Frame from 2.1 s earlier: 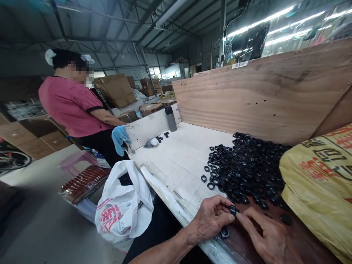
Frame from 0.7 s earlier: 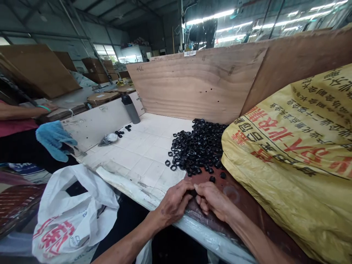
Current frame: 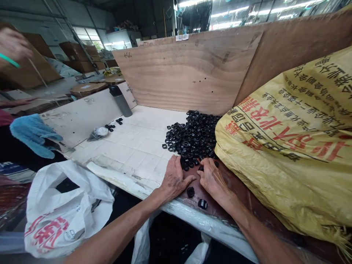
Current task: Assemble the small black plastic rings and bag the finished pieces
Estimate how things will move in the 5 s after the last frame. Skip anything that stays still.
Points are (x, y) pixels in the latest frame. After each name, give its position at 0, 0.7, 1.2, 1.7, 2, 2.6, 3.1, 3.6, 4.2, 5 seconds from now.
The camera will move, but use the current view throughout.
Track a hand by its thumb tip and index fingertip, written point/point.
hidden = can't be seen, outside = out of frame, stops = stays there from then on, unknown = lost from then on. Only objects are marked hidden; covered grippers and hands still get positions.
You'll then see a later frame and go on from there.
black plastic ring piece: hidden (192, 176) (187, 179) (184, 177) (182, 175) (182, 176) (178, 174) stops
left hand: (193, 177)/(182, 155) (180, 178)/(182, 177) (182, 180)/(183, 174) (181, 180)/(183, 172) (182, 179)/(180, 172) (181, 179)/(181, 171) (180, 180)/(181, 172) (180, 179)/(181, 173) stops
right hand: (205, 172)/(200, 166) (192, 181)/(190, 177) (193, 181)/(189, 177) (188, 177)/(183, 175) (186, 177)/(184, 173) (186, 176)/(183, 173) (183, 176)/(183, 174) (184, 173)/(184, 174) (183, 173)/(182, 172) (184, 174)/(184, 175)

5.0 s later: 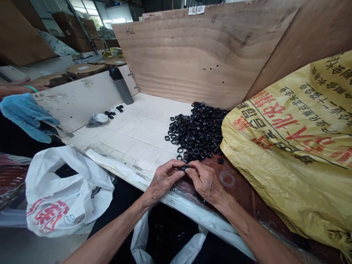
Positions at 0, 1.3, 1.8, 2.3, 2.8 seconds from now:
black plastic ring piece: (185, 168) (190, 193) stops
left hand: (184, 172)/(185, 166) (189, 178)/(188, 177) (180, 166)/(183, 160) (185, 171)/(188, 163) (185, 172)/(187, 164)
right hand: (188, 169)/(188, 171) (193, 172)/(200, 180) (195, 171)/(192, 171) (195, 170)/(190, 170) (195, 167)/(190, 166)

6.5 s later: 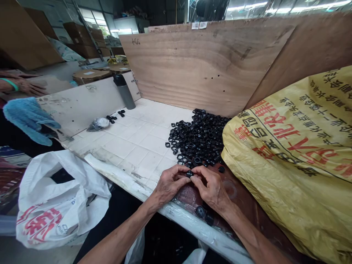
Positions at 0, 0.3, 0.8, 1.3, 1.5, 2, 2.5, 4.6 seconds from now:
black plastic ring piece: (189, 174) (191, 177) (194, 205) stops
left hand: (190, 179)/(190, 171) (188, 181)/(192, 176) (190, 183)/(186, 181) (189, 175)/(190, 168) (191, 180)/(188, 171) (191, 180)/(191, 173) (191, 180)/(193, 174) (193, 183)/(190, 172)
right hand: (193, 176)/(193, 175) (193, 175)/(193, 182) (216, 168)/(220, 170) (212, 175)/(209, 172) (200, 175)/(197, 170) (196, 177)/(193, 174) (195, 176)/(193, 177) (194, 179)/(193, 174)

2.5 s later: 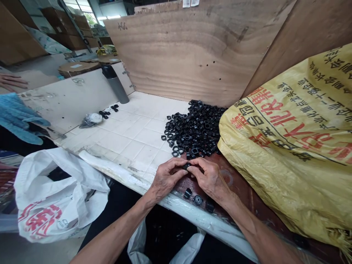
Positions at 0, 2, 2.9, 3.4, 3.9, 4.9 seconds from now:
black plastic ring piece: (186, 166) (186, 166) (186, 166) (186, 174) (184, 186) (184, 186)
black plastic ring piece: hidden hidden hidden hidden (177, 154) (184, 166)
left hand: (187, 171)/(188, 165) (188, 173)/(186, 163) (187, 171)/(186, 165) (185, 178)/(189, 173) (178, 158)/(179, 153) (183, 171)/(186, 159)
right hand: (191, 166)/(189, 168) (189, 169)/(189, 165) (190, 166)/(189, 168) (189, 172)/(189, 175) (199, 163)/(197, 162) (201, 164)/(197, 158)

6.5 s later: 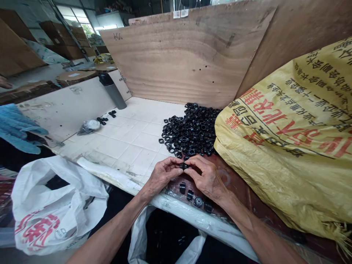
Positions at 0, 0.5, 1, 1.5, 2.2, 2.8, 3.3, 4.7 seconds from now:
black plastic ring piece: (184, 166) (183, 166) (184, 167) (185, 167) (184, 164) (184, 165) (183, 166) (206, 186)
left hand: (183, 170)/(183, 163) (183, 170)/(183, 163) (183, 171)/(185, 165) (184, 170)/(186, 164) (183, 169)/(184, 163) (182, 168)/(184, 162) (183, 169)/(185, 163) (187, 163)/(189, 154)
right hand: (187, 168)/(186, 166) (187, 169)/(185, 164) (188, 166)/(189, 177) (190, 170)/(184, 169) (188, 167)/(185, 168) (185, 169)/(192, 176) (188, 167)/(187, 169) (198, 161)/(196, 154)

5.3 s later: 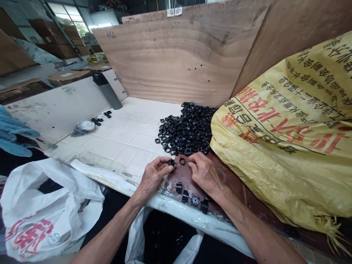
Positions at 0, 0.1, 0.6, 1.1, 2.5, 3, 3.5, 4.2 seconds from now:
black plastic ring piece: (171, 163) (172, 163) (175, 163) (176, 165) stops
black plastic ring: hidden (198, 155) (194, 161) (182, 165) (179, 166) stops
left hand: (173, 166)/(171, 161) (175, 168)/(174, 163) (176, 167)/(176, 160) (175, 167)/(176, 161) (175, 170)/(174, 171) (178, 172)/(177, 163) stops
right hand: (193, 162)/(189, 161) (201, 157)/(199, 155) (195, 163)/(190, 162) (185, 165)/(182, 163) (181, 167)/(182, 164) (180, 168)/(180, 166) (182, 168)/(180, 169) (183, 168)/(177, 167)

